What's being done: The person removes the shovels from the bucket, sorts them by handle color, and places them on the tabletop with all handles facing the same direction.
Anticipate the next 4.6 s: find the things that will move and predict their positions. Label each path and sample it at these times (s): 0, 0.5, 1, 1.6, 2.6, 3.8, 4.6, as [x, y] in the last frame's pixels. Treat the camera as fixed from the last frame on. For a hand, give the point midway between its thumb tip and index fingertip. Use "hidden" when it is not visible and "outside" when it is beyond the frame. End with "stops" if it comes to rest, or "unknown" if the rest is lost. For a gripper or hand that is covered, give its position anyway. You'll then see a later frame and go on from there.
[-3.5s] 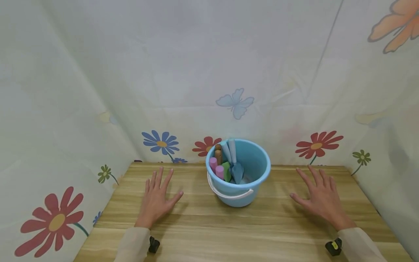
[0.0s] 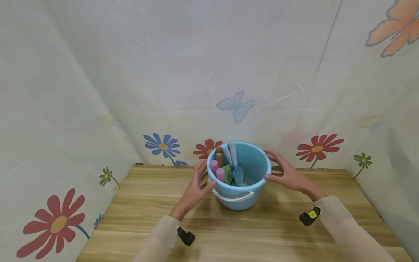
light blue plastic bucket: [239, 175] [239, 175] [239, 176] [239, 176] [235, 176] [218, 176] [205, 176]
blue shovel with pale blue handle: [236, 165] [236, 165] [236, 166] [235, 166] [232, 165] [216, 165] [205, 165]
left hand: [207, 169] [209, 168] [209, 168] [209, 168] [205, 168] [188, 170] [177, 172]
right hand: [260, 163] [259, 163] [259, 163] [259, 163] [255, 163] [237, 162] [225, 161]

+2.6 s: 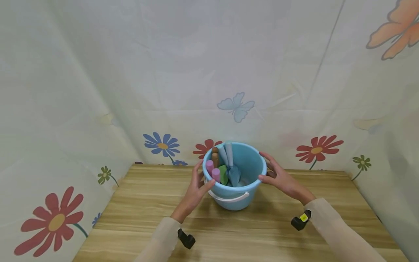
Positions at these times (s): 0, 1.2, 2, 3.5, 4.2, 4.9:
light blue plastic bucket: [234, 176] [217, 176] [205, 176] [183, 175] [179, 174] [179, 174]
blue shovel with pale blue handle: [232, 165] [216, 165] [204, 165] [184, 164] [180, 163] [180, 163]
left hand: [205, 168] [187, 170] [176, 171] [156, 173] [152, 172] [151, 171]
right hand: [255, 163] [237, 162] [224, 161] [203, 158] [198, 157] [198, 157]

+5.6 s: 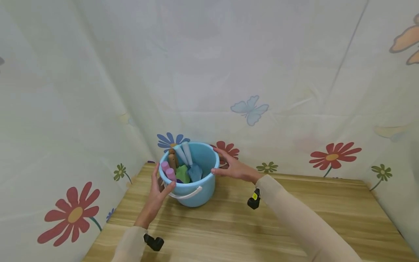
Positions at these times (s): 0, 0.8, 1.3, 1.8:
right hand: [208, 158] [209, 154] [209, 149] [204, 143]

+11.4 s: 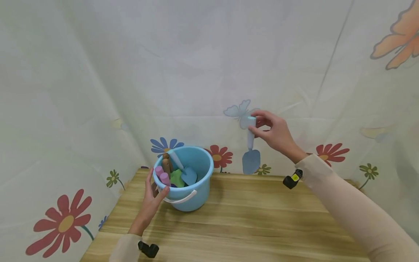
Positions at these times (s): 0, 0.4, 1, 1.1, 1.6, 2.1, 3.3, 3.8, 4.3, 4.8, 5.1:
blue shovel with pale blue handle: [251, 148] [263, 152] [285, 164] [289, 165] [302, 174] [314, 184] [323, 199] [324, 200] [322, 201] [322, 204] [318, 204]
right hand: [245, 123] [257, 127] [278, 137] [281, 139] [295, 148] [304, 157] [311, 171] [311, 172] [308, 175] [306, 179] [302, 179]

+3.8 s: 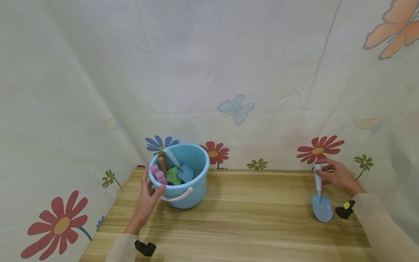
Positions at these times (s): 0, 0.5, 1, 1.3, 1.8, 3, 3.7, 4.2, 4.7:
blue shovel with pale blue handle: [319, 193] [318, 194] [318, 197] [314, 197] stops
right hand: [307, 165] [305, 169] [302, 172] [298, 173] [297, 175] [298, 174] [298, 174] [301, 171] [300, 170]

